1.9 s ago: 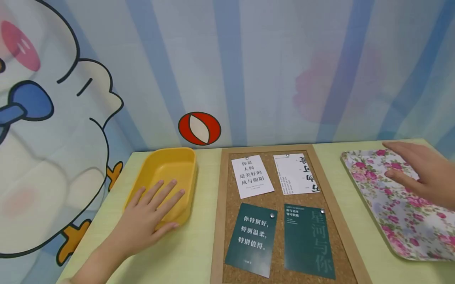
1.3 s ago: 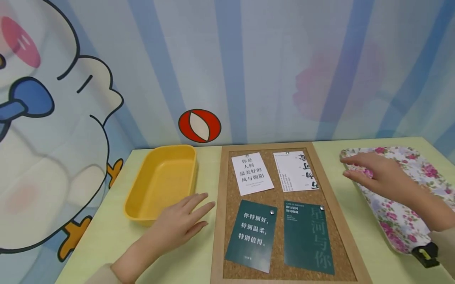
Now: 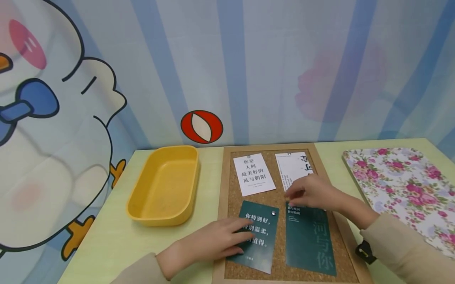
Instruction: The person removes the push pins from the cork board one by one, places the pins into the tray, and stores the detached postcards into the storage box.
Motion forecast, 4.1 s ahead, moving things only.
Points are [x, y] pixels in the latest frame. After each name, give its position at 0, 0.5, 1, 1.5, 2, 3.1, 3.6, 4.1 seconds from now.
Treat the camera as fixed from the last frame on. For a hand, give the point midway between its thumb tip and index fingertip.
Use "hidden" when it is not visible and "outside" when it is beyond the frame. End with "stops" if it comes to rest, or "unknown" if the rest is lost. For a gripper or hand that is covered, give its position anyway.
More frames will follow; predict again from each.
right hand: [281, 196] [271, 207] [267, 210] stops

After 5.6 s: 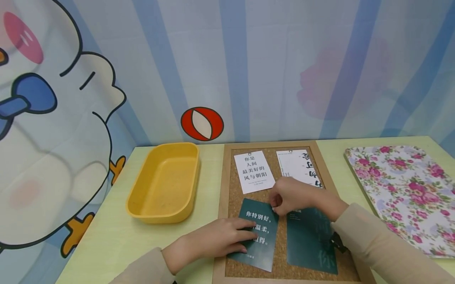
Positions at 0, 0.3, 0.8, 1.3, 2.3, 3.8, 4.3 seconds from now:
silver push pin: hidden [272, 204] [287, 190] [317, 180] [381, 182] hidden hidden
right hand: [269, 205] [270, 202] [281, 190] [309, 178] [366, 179] [361, 185] [361, 185]

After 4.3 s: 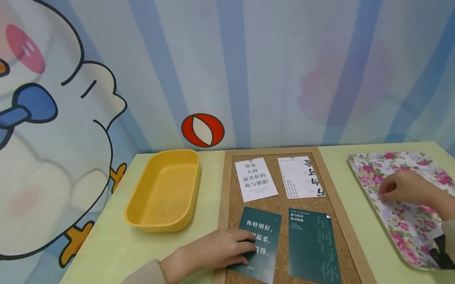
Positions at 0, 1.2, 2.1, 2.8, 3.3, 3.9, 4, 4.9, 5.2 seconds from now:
left hand: [251, 248] [219, 221] [166, 197] [144, 193] [140, 194] stops
right hand: [365, 193] [323, 180] [281, 198] [267, 209] [264, 215] [265, 218] [265, 219] [267, 213] [266, 211]

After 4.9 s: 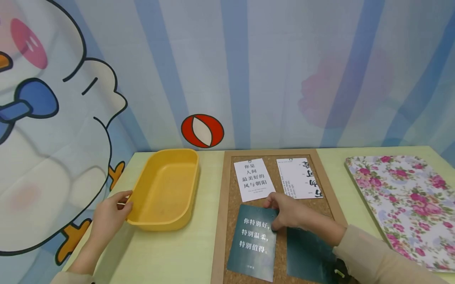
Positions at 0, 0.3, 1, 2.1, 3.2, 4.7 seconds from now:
dark green postcard with three lines of white text: [253, 241] [254, 240] [255, 235] [254, 223] [243, 201] [195, 181]
right hand: [266, 213] [265, 212] [266, 205] [268, 196] [258, 179] [212, 161]

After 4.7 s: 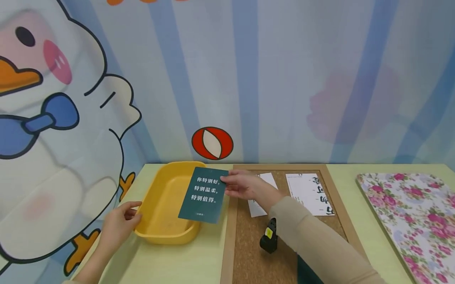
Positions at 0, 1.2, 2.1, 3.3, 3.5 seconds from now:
dark green postcard with three lines of white text: [204, 194] [177, 198] [169, 207] [172, 211] [172, 211]
right hand: [221, 174] [195, 178] [186, 186] [199, 173] [208, 170]

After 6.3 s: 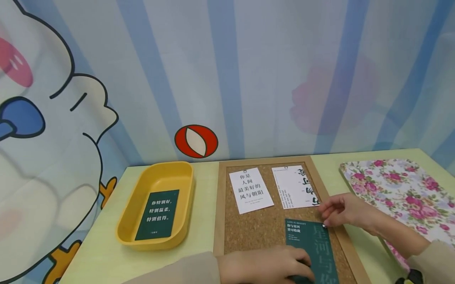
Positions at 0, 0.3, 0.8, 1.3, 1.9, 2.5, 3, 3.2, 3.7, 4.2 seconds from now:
right hand: [313, 212] [312, 214] [313, 218] stops

